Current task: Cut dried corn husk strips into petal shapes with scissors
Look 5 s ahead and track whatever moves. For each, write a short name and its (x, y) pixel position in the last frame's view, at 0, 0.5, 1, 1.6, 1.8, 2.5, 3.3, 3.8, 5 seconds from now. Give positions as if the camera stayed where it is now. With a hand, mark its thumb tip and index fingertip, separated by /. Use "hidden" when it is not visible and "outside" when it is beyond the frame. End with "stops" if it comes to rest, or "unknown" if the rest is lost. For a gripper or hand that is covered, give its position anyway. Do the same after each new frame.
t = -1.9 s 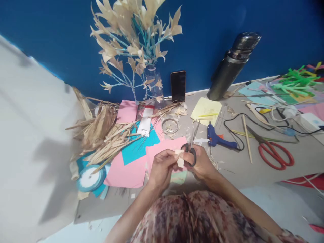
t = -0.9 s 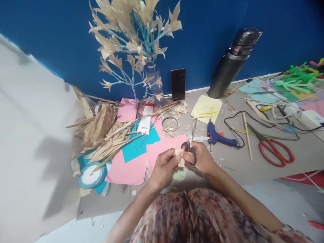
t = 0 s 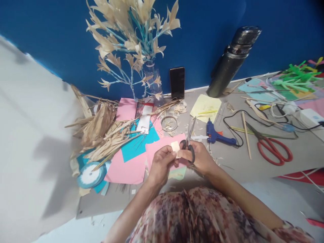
black-handled scissors: (188, 144) (188, 146) (189, 146) (187, 148) (187, 148) (187, 148) (187, 148) (186, 148) (175, 164)
small pale corn husk piece: (176, 148) (177, 152) (177, 151) (175, 155) (176, 156) (175, 159) (178, 164) (176, 162) (161, 143)
left hand: (178, 153)/(175, 157) (178, 156)/(178, 160) (179, 158)/(179, 160) (178, 159)/(181, 158) (178, 158)/(181, 160) (178, 159)/(176, 165) (179, 160)/(176, 164) (178, 158)/(175, 163) (163, 145)/(158, 149)
right hand: (177, 154)/(182, 152) (181, 157)/(181, 158) (180, 156)/(182, 157) (177, 158)/(180, 155) (177, 159)/(181, 156) (177, 157)/(178, 153) (177, 156)/(178, 154) (177, 158)/(178, 154) (171, 176)/(175, 179)

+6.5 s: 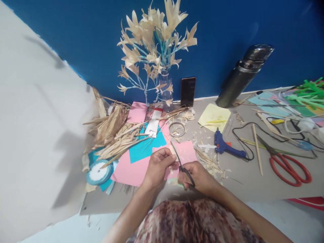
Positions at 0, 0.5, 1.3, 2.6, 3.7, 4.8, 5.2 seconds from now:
black-handled scissors: (182, 168) (193, 154) (199, 154) (198, 154) (199, 157) (198, 160) (202, 158)
small pale corn husk piece: (173, 153) (181, 159) (187, 171) (184, 164) (186, 168) (188, 173) (189, 171)
left hand: (177, 156)/(172, 159) (182, 166)/(177, 167) (186, 173)/(180, 174) (183, 166)/(177, 170) (187, 170)/(180, 173) (187, 174)/(183, 175) (185, 172)/(182, 174)
right hand: (175, 177)/(184, 184) (182, 164)/(184, 157) (194, 166)/(192, 162) (190, 165)/(189, 159) (191, 166)/(190, 161) (189, 172)/(189, 168) (196, 167)/(192, 162)

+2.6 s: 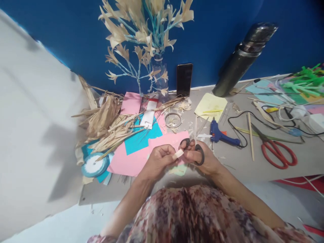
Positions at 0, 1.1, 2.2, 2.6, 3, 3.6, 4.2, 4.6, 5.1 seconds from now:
black-handled scissors: (193, 144) (194, 147) (193, 149) (197, 147) (202, 139) (206, 133) (197, 135) (197, 134) (191, 137)
small pale corn husk piece: (179, 154) (182, 157) (183, 162) (184, 160) (180, 152) (180, 141) (182, 144) (180, 144) (174, 136)
left hand: (179, 155)/(173, 160) (182, 159)/(175, 162) (182, 163)/(178, 165) (180, 161)/(177, 163) (179, 155)/(177, 158) (180, 144)/(177, 149) (181, 144)/(176, 149) (175, 141)/(169, 148) (175, 137)/(173, 141)
right hand: (185, 154)/(184, 148) (186, 155)/(185, 151) (184, 161)/(184, 157) (190, 156)/(187, 151) (195, 150)/(193, 148) (195, 142)/(194, 139) (187, 143)/(188, 139) (185, 143)/(187, 139) (178, 142)/(181, 142)

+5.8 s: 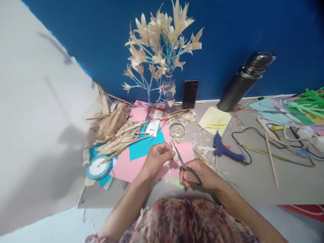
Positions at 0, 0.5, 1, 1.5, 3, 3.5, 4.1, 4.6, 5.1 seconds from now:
black-handled scissors: (184, 166) (183, 166) (187, 166) (190, 175) (188, 167) (186, 169) (186, 168) (186, 167) (189, 175)
left hand: (175, 153)/(172, 155) (177, 155)/(173, 157) (175, 156)/(172, 156) (178, 162)/(175, 163) (176, 152)/(172, 152) (177, 152)/(170, 142) (177, 154)/(172, 147) (176, 154)/(173, 156) (177, 158)/(172, 161)
right hand: (181, 175)/(184, 184) (178, 175)/(186, 184) (185, 175)/(186, 183) (188, 190)/(195, 193) (183, 176)/(186, 182) (183, 180)/(187, 187) (180, 178)/(188, 185) (182, 176)/(188, 186) (190, 187)/(192, 194)

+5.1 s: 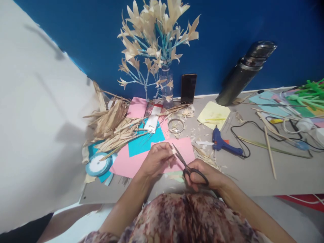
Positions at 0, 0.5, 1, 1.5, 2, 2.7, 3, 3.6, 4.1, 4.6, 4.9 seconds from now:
black-handled scissors: (187, 169) (187, 170) (186, 167) (186, 169) (186, 170) (186, 169) (186, 169) (186, 169) (186, 169) (186, 169) (189, 160)
left hand: (175, 153)/(170, 156) (175, 157)/(173, 156) (171, 151)/(168, 153) (171, 150)/(167, 151) (171, 152)/(167, 153) (171, 148)/(166, 151) (171, 148)/(166, 151) (171, 148)/(166, 151) (171, 148)/(166, 151) (171, 149)/(167, 153) (172, 151)/(169, 155)
right hand: (188, 180)/(190, 187) (187, 181)/(192, 188) (185, 180)/(191, 186) (184, 181)/(192, 188) (183, 182)/(193, 189) (183, 180)/(190, 186) (184, 180)/(191, 187) (184, 180)/(193, 188) (184, 181)/(194, 189) (183, 180)/(194, 188) (184, 167)/(190, 178)

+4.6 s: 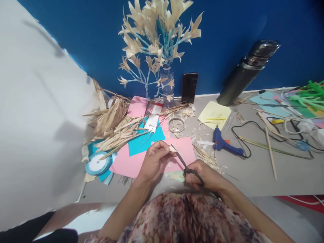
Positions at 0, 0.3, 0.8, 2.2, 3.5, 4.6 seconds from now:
black-handled scissors: (186, 169) (190, 159) (194, 149) (192, 142) (195, 145) (202, 134)
small pale corn husk piece: (172, 149) (173, 151) (179, 155) (177, 148) (175, 148) (179, 139)
left hand: (172, 149)/(168, 152) (173, 151)/(170, 154) (178, 155)/(176, 158) (177, 152)/(174, 152) (177, 151)/(173, 151) (181, 144)/(178, 147)
right hand: (184, 179)/(194, 188) (184, 167)/(190, 178) (182, 155)/(185, 152) (182, 149)/(182, 144) (180, 155)/(183, 150) (190, 139)/(189, 139)

